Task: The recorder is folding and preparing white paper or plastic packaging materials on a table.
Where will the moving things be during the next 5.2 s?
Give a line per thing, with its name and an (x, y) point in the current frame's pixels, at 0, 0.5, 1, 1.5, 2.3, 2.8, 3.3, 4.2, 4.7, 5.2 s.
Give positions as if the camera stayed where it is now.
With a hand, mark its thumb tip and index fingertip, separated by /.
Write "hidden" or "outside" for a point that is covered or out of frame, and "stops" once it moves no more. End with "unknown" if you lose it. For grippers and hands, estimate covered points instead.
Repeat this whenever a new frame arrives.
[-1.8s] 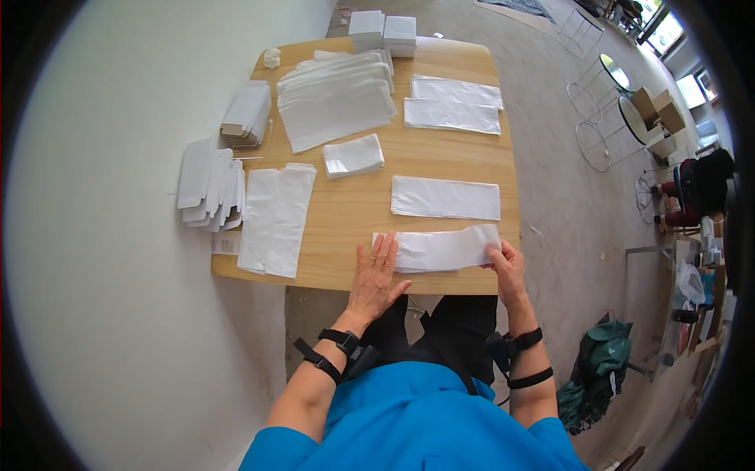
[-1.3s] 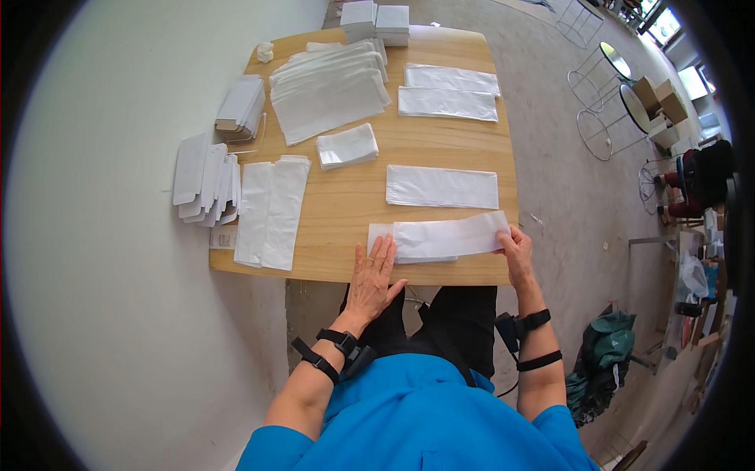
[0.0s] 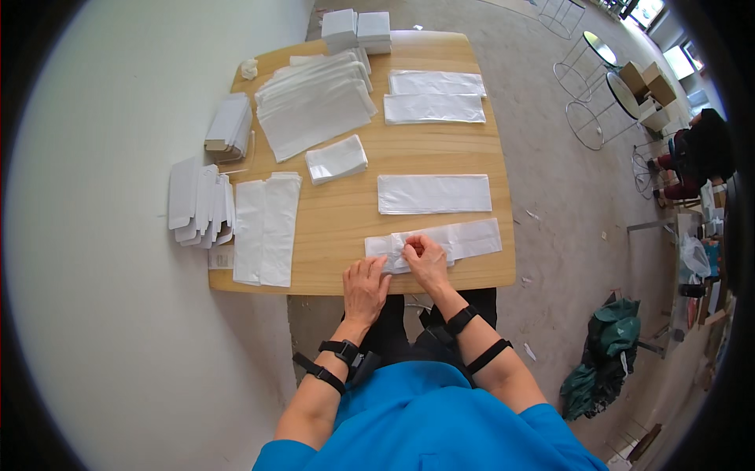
left hand: (388, 278)/(384, 258) (375, 266)/(367, 262) (380, 254)/(372, 257) (375, 252)/(371, 256) (393, 253)/(385, 242) (395, 256)/(390, 240) (392, 256)/(387, 243) (397, 256)/(396, 245) (395, 255)/(389, 243) (394, 258)/(386, 253)
right hand: (408, 246)/(408, 243) (407, 246)/(407, 243) (408, 246)/(407, 243) (409, 237)/(409, 245) (437, 238)/(442, 246) (435, 239)/(441, 245) (436, 238)/(442, 243) (444, 242)/(450, 243) (449, 250)/(457, 246) (442, 248)/(448, 249)

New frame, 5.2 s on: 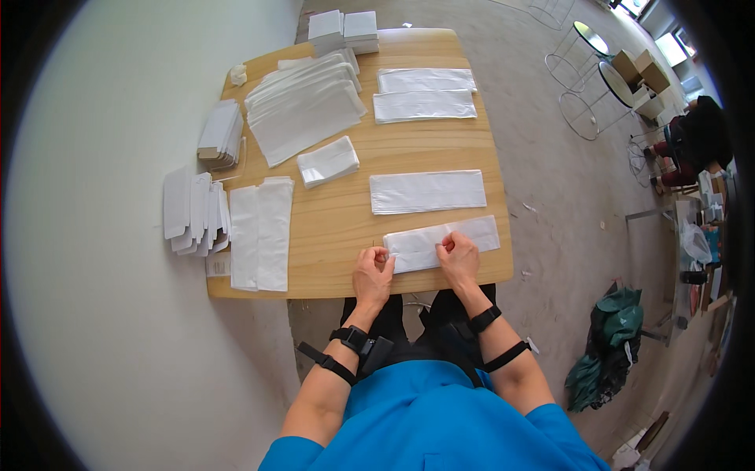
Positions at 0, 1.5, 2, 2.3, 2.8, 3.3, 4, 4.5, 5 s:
left hand: (392, 258)/(383, 253) (398, 251)/(389, 259) (399, 251)/(391, 259) (396, 251)/(389, 257) (389, 253)/(379, 253) (363, 242)/(368, 240) (387, 254)/(381, 254) (386, 254)/(381, 252) (416, 252)/(415, 247)
right hand: (440, 245)/(446, 246) (461, 238)/(462, 238) (444, 267)/(456, 246) (439, 267)/(443, 226) (435, 265)/(433, 226) (428, 236)/(426, 232) (458, 244)/(457, 244) (454, 248)/(454, 244) (448, 234)/(445, 231)

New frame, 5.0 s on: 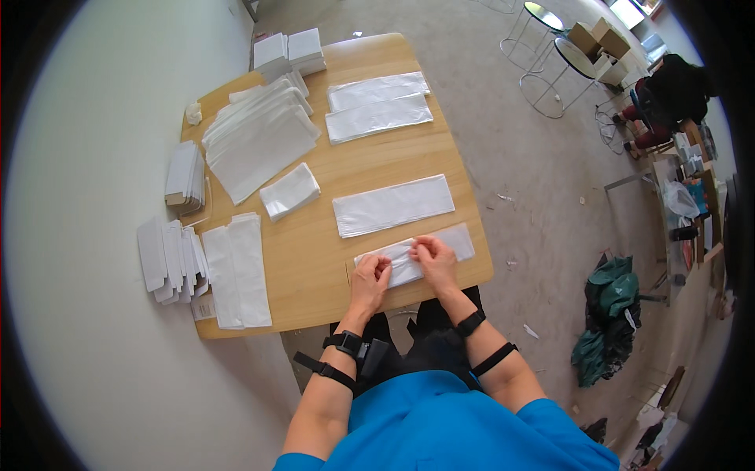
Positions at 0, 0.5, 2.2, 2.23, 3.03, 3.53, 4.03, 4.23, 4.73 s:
long white translucent sheet: (413, 254) (431, 252) (430, 262) stops
long white translucent sheet: (394, 205) (394, 205) (362, 303) (362, 302) (355, 297) (355, 297) (356, 293) (358, 273) (361, 270)
left hand: (390, 267)/(388, 263) (393, 271)/(391, 262) (309, 320)/(312, 313) (309, 319)/(312, 313) (307, 310)/(312, 308) (305, 306)/(309, 306) (303, 308)/(307, 309) (304, 289)/(307, 293) (311, 284)/(310, 291)
right hand: (419, 244)/(416, 241) (369, 222)/(375, 213) (425, 288)/(423, 285) (425, 286)/(422, 283) (414, 287)/(419, 288) (413, 288)/(423, 287) (415, 273)/(424, 271) (415, 256)/(426, 252) (415, 251)/(424, 248)

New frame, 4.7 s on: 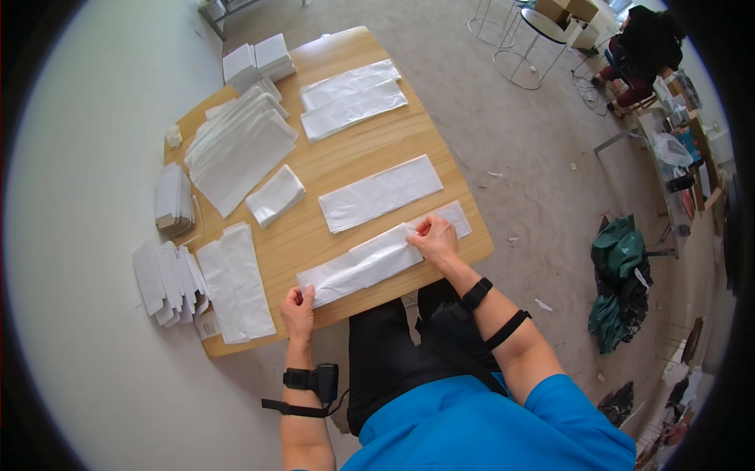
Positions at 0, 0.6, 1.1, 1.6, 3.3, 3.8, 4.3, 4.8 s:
left hand: (310, 285)/(311, 293) (331, 280)/(322, 273) (402, 256)/(399, 250) (406, 259)/(403, 253) (407, 254)/(398, 249) (398, 249)/(394, 253) stops
right hand: (411, 237)/(420, 233) (413, 236)/(421, 233) (417, 243)/(427, 241) (414, 257)/(421, 252) (412, 257)/(416, 260) (414, 259)/(424, 254) (429, 240)/(434, 228) (416, 246)/(412, 223)

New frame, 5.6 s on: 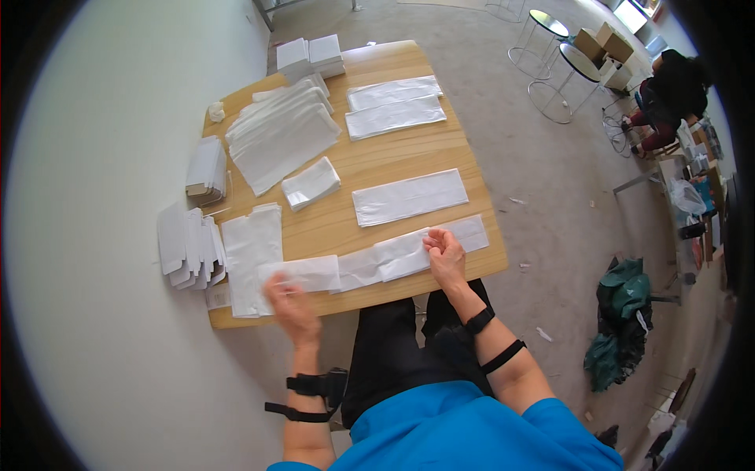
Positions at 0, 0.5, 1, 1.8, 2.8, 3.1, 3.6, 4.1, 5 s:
long white translucent sheet: (466, 234) (453, 237) (452, 238) (411, 250) (408, 253) stops
left hand: (298, 282)/(287, 276) (420, 261)/(421, 248) (428, 265)/(428, 238) (387, 255)/(371, 246) (382, 260)/(378, 264) (381, 262)/(377, 267) (377, 263)/(371, 265) (388, 251)/(388, 256) (306, 275)/(306, 284)
right hand: (437, 246)/(433, 232) (473, 239)/(485, 234) (472, 238)/(477, 234) (441, 247)/(444, 246) (442, 243)/(445, 245) (432, 241)/(438, 246) (431, 243)/(437, 247) (437, 229)/(437, 239) (427, 231)/(433, 235)

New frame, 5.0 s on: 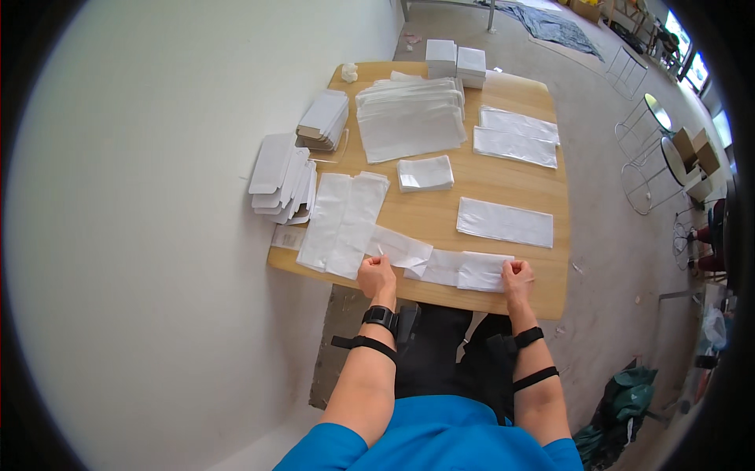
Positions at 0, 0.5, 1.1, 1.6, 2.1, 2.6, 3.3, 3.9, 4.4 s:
long white translucent sheet: (419, 257) (439, 240) (501, 266) (496, 267) (490, 268) (491, 270) stops
left hand: (384, 253)/(378, 261) (457, 268)/(450, 265) (464, 295)/(457, 258) (449, 299)/(446, 267) (448, 301)/(443, 272) (445, 301)/(452, 278) stops
right hand: (505, 261)/(508, 267) (445, 256)/(477, 233) (528, 259)/(528, 256) (523, 259)/(523, 256) (517, 261)/(519, 255) (521, 268)/(530, 256) (551, 269)/(565, 258) (526, 260)/(534, 264) (544, 299)/(550, 291)

